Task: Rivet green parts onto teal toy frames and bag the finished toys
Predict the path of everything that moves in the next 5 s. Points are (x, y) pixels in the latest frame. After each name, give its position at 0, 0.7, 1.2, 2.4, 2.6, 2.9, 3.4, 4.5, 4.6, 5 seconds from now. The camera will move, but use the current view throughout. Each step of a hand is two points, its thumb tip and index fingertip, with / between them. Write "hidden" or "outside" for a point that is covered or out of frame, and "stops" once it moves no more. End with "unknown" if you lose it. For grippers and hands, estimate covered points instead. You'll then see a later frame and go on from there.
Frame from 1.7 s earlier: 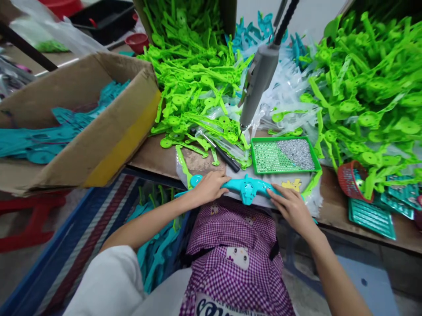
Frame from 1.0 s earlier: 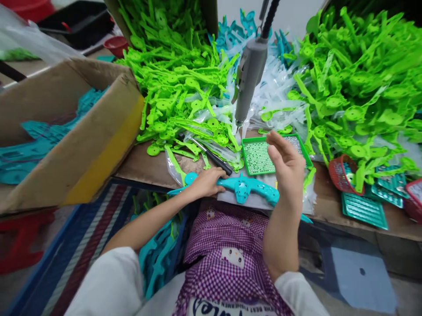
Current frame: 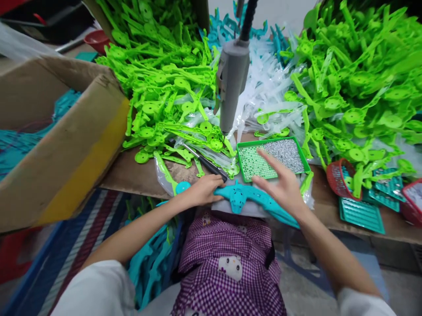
grey electric screwdriver: (232, 83) (284, 114) (290, 120) (284, 142) (318, 149) (282, 162) (283, 161) (267, 163) (268, 164) (268, 167)
right hand: (250, 177)/(254, 150) (305, 113)/(259, 117) (300, 127)/(261, 124) (265, 144)/(260, 143) (287, 154)/(271, 146) (255, 174)/(243, 165) (254, 174)/(239, 160) (239, 176)/(231, 166) stops

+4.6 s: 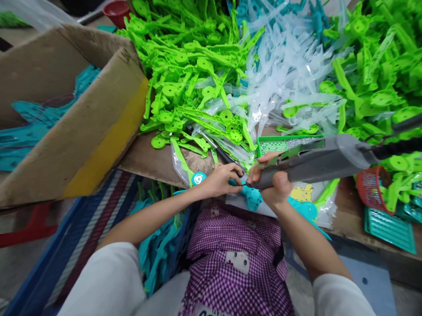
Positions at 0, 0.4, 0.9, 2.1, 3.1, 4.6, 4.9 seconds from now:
grey electric screwdriver: (311, 162) (311, 166) (329, 169) (356, 203) (321, 210) (343, 130) (336, 133)
left hand: (242, 190)/(241, 188) (243, 191)/(243, 190) (242, 196)/(249, 183) (242, 194)/(247, 182) (242, 194)/(247, 185) (245, 194)/(248, 180) (245, 194)/(248, 181)
right hand: (277, 175)/(261, 162) (276, 177)/(260, 163) (294, 180)/(277, 165) (307, 214)/(286, 193) (289, 216)/(275, 197) (313, 134)/(301, 133) (310, 135)/(298, 135)

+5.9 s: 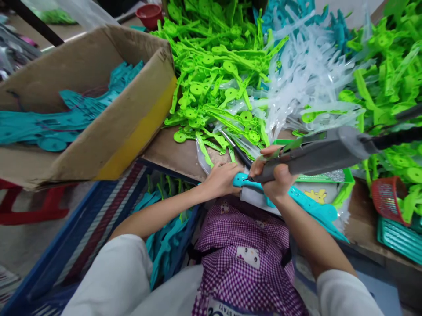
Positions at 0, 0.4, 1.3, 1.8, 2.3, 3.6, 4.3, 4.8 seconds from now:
grey electric screwdriver: (313, 155) (334, 158) (318, 141) (304, 152) (325, 139) (307, 283) (297, 298) (297, 297)
left hand: (240, 190)/(241, 175) (222, 176)/(214, 157) (221, 180)/(221, 172) (222, 178)/(220, 173) (224, 178)/(224, 172) (228, 161)/(227, 164) stops
right hand: (282, 168)/(263, 153) (296, 167)/(277, 153) (286, 141)/(270, 134) (266, 163)/(251, 154) (312, 141)/(305, 144) (312, 307)/(267, 211) (281, 294)/(257, 229) (290, 308)/(265, 236)

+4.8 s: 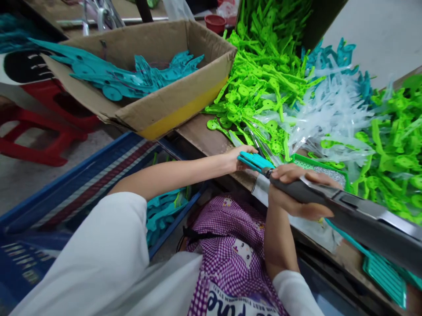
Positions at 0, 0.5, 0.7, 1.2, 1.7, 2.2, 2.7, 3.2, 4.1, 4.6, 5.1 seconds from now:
teal toy bow frame with green arms: (290, 186) (297, 193) (295, 193) (283, 187) (281, 186) (283, 186) (289, 187) (327, 201) (357, 219) (400, 256) (375, 237)
grey electric screwdriver: (349, 215) (367, 199) (344, 165) (304, 146) (287, 135) (338, 162) (398, 153) (416, 141) outside outside outside
left hand: (258, 150)/(257, 153) (249, 161)/(247, 161) (245, 165)/(243, 163) (241, 163)/(241, 161) (241, 164)/(240, 160) (237, 167)/(243, 160) (274, 190)/(272, 161) (321, 206)/(308, 165) (346, 215)/(327, 172) (397, 261)/(356, 198) (362, 232)/(340, 188)
right hand: (340, 224)/(325, 182) (376, 212)/(338, 171) (315, 167)/(293, 154) (279, 151)/(268, 143) (263, 144)/(256, 143) (378, 169)/(329, 148) outside/(354, 148) outside/(368, 141) outside/(374, 141) outside/(393, 150) outside/(374, 146)

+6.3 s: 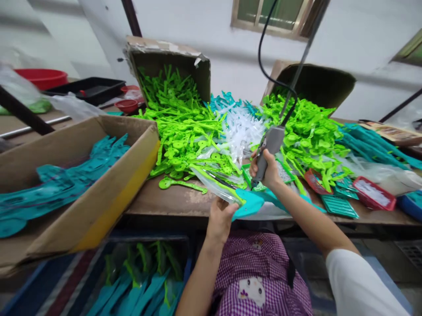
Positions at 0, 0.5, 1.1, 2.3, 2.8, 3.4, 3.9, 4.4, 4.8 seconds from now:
teal toy bow frame with green arms: (272, 197) (258, 203) (263, 201) (262, 203) (264, 204) stops
grey electric screwdriver: (268, 153) (264, 159) (257, 166) (239, 180) (234, 183) (297, 163) (281, 150) (279, 152) (291, 154)
left hand: (239, 204)/(231, 191) (201, 208)/(204, 209) (211, 215)/(211, 217) (215, 211)/(213, 215) (215, 212)/(213, 215) (213, 215)/(209, 214) (240, 209)/(236, 196) stops
right hand: (265, 149)/(254, 156) (254, 165)/(246, 164) (246, 172)/(235, 171) (228, 193)/(221, 189) (220, 198)/(218, 196) (289, 167)/(275, 164) (272, 153)/(266, 155) (269, 156)/(264, 158) (287, 158)/(273, 155)

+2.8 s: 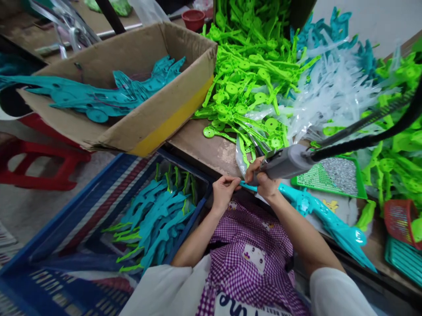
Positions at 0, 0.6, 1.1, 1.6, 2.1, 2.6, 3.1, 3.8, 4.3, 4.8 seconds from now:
grey electric screwdriver: (284, 164) outside (398, 150) (385, 151) outside (338, 162) (356, 157) (379, 149) outside outside
left hand: (241, 179)/(238, 180) (237, 181)/(234, 178) (268, 190)/(270, 175) (270, 191)/(270, 175) (270, 192)/(269, 176) (270, 193)/(269, 179) (272, 194)/(270, 178) (276, 189)/(275, 178) (275, 188)/(276, 178) (286, 194)/(291, 186)
right hand: (258, 174)/(254, 168) (421, 191)/(378, 170) (375, 148)/(354, 146) (360, 149)/(345, 148) (421, 171)/(381, 152) (315, 169)/(295, 160) unknown

